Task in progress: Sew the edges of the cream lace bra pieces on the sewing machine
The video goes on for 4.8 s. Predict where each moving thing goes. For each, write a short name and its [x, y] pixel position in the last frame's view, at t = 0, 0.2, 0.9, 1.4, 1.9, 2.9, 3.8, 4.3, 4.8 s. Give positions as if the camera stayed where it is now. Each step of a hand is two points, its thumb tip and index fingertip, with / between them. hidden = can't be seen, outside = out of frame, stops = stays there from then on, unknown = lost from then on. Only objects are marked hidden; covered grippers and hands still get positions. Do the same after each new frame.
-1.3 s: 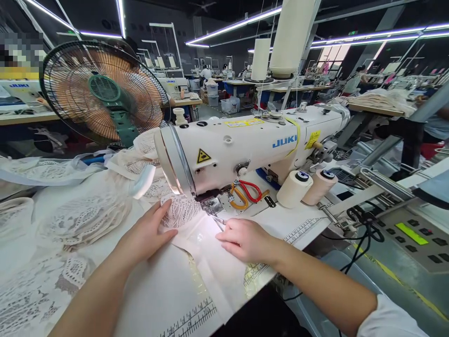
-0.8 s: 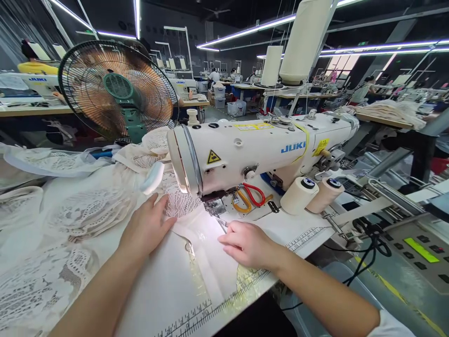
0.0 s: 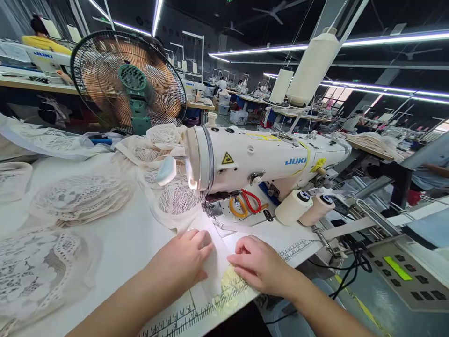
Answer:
cream lace bra piece: [191, 217] [190, 215] [187, 209] [186, 206] [183, 202] [181, 199] [167, 192] [169, 182] [171, 175]
left hand: [201, 273]/[210, 253] [198, 269]/[208, 252] [191, 243]/[203, 241] [202, 255]/[208, 243] [199, 236]/[202, 238] [199, 235]/[202, 232] [195, 230]/[195, 217] unknown
right hand: [237, 270]/[229, 266] [235, 268]/[227, 263] [220, 249]/[217, 243] [216, 247]/[212, 232] [209, 240]/[207, 226] [214, 247]/[210, 234] [216, 247]/[211, 237] [217, 250]/[211, 241] [217, 244]/[209, 240]

